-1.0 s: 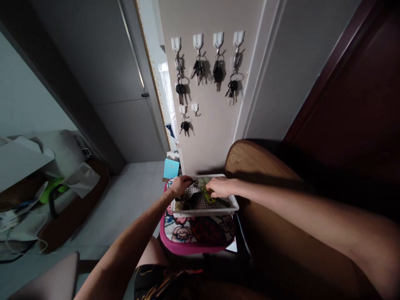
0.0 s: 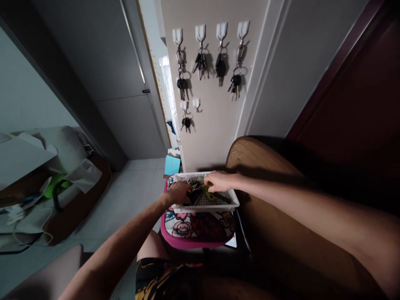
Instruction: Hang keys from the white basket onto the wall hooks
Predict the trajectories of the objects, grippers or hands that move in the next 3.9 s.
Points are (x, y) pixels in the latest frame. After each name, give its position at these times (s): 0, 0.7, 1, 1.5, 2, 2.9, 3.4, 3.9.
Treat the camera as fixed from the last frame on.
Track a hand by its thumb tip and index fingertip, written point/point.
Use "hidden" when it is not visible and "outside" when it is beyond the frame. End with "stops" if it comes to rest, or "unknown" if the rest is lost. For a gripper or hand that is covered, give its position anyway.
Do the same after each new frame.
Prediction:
black key fob with strap: (196, 196) (198, 191) (196, 189) (198, 188) (210, 196) (205, 172) (198, 125) (197, 125)
yellow-green handled brush: (208, 192) (210, 191) (209, 189) (206, 187) (210, 182) (213, 189) stops
left hand: (189, 201)/(191, 192) (199, 203)/(193, 193) (192, 196)/(193, 188) (192, 193)/(197, 183) (183, 195)/(186, 190) (206, 162)/(207, 162) (195, 131)/(196, 125) (194, 148)/(196, 142)
right hand: (210, 191)/(208, 188) (218, 186)/(214, 182) (216, 194)/(217, 189) (208, 193)/(206, 183) (219, 183)/(216, 185) (207, 157)/(206, 158) (199, 112)/(198, 113) (202, 122)/(200, 121)

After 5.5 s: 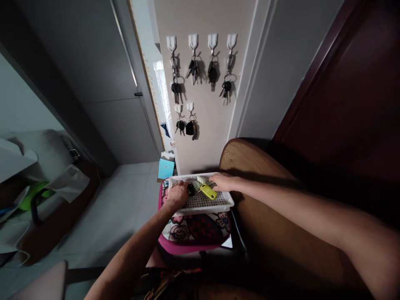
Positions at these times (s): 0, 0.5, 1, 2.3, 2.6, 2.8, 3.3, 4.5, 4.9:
black-headed keys on a metal clip: (176, 81) (176, 81) (176, 81) (178, 83) (177, 70) (176, 59) hidden hidden hidden
fanned bunch of keys on a ring: (193, 68) (193, 68) (193, 68) (197, 68) (191, 39) (187, 52) hidden hidden hidden
black and silver keys on a carabiner: (227, 83) (227, 83) (227, 83) (227, 83) (227, 83) (227, 83) (227, 83) (222, 87) (241, 7)
small bunch of black keys: (181, 126) (181, 126) (181, 126) (181, 126) (181, 126) (181, 126) (181, 126) (175, 104) (177, 106)
left hand: (187, 192)/(189, 186) (188, 193)/(193, 187) (185, 187)/(192, 183) (181, 93)/(176, 93) unknown
right hand: (215, 188)/(211, 185) (211, 199)/(212, 192) (212, 182)/(210, 183) (197, 71)/(198, 74) (192, 43)/(194, 47) (188, 62)/(188, 66) (203, 147)/(202, 148) (222, 86)/(222, 88) outside/(238, 3)

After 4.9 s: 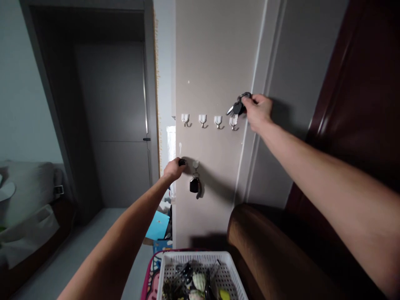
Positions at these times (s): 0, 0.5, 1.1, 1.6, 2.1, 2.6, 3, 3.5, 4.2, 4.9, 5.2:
black and silver keys on a carabiner: (239, 105) (204, 259) hidden hidden hidden hidden hidden hidden hidden hidden hidden
small bunch of black keys: (182, 163) (182, 163) (181, 174) (179, 164) hidden hidden hidden hidden hidden hidden hidden
black key fob with strap: (194, 185) (194, 185) (194, 185) (194, 185) (195, 186) (194, 182) (193, 175) (197, 173) (189, 208) hidden hidden
left hand: (183, 165)/(181, 163) (182, 166)/(183, 160) (182, 173)/(184, 174) (179, 165)/(180, 162) (190, 282)/(195, 270) (183, 282)/(190, 272) (181, 285)/(188, 273) (181, 283)/(188, 272) (180, 278)/(186, 270) (171, 266)/(177, 257) (183, 282)/(188, 270)
right hand: (242, 98)/(237, 102) (205, 264)/(201, 257) outside (197, 198)/(198, 195) (199, 177)/(199, 175) (197, 171)/(197, 172) (196, 164)/(195, 166) (199, 160)/(198, 163) (194, 195)/(193, 196) (213, 283)/(206, 279) (216, 299)/(206, 284)

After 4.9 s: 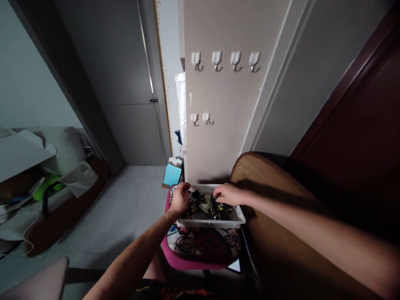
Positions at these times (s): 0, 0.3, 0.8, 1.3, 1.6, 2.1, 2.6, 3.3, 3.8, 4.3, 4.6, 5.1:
black-headed keys on a metal clip: hidden hidden hidden (194, 186) (197, 186) (199, 178) (205, 173) (187, 145) (196, 104) (196, 91) stops
left hand: (187, 192)/(191, 187) (196, 200)/(199, 195) (194, 198)/(198, 191) (192, 185)/(194, 186) (194, 179)/(195, 180) (191, 170)/(192, 172) (198, 165)/(197, 151) (195, 136)/(193, 143) (193, 118)/(190, 111) (194, 111)/(193, 103) (195, 131)/(195, 123) (200, 200)/(202, 194)
right hand: (218, 200)/(213, 199) (220, 209)/(213, 203) (213, 201)/(208, 197) (210, 200)/(206, 198) (206, 194)/(201, 188) (205, 187)/(202, 190) (207, 163)/(202, 163) (190, 136)/(188, 136) (191, 89)/(192, 92) (192, 77)/(197, 76) (197, 90)/(200, 89) (215, 199)/(212, 196)

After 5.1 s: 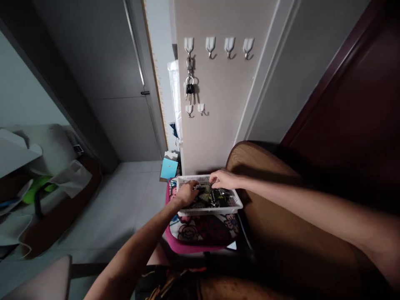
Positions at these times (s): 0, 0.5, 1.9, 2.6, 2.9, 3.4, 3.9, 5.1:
black and silver keys on a carabiner: hidden hidden hidden hidden hidden (213, 189) (211, 182) (207, 148)
left hand: (198, 190)/(200, 184) (201, 193)/(200, 187) (202, 178)/(202, 172) (191, 175)/(192, 169) (192, 196)/(195, 191) (202, 193)/(203, 192) (208, 185)/(207, 188) (211, 134)/(209, 133)
right hand: (213, 187)/(209, 185) (210, 198)/(207, 193) (210, 169)/(205, 169) (215, 183)/(210, 180) (216, 205)/(207, 195) (216, 186)/(214, 187) (212, 176)/(208, 174) (208, 140)/(205, 144)

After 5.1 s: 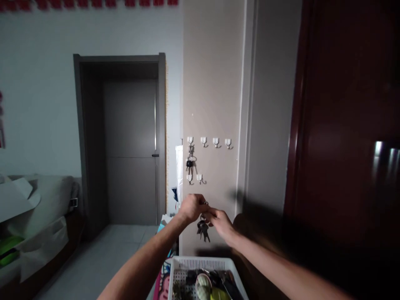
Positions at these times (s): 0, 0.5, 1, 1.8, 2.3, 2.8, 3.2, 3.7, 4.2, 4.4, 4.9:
black and silver keys on a carabiner: (203, 223) (205, 162) stops
small bunch of black keys: hidden hidden hidden hidden hidden (214, 262) (209, 258) (207, 254) (210, 249) (211, 249) (218, 193)
left hand: (207, 207)/(205, 205) (198, 186)/(199, 181) (197, 200)/(198, 195) (203, 298)/(204, 289) (201, 299)/(198, 292) (200, 294)/(198, 292) (207, 282)/(205, 265) (203, 258)/(203, 256) (210, 247)/(208, 247) (212, 246)/(209, 245) (201, 221)/(201, 216)
right hand: (204, 213)/(202, 216) (204, 152)/(202, 153) unknown

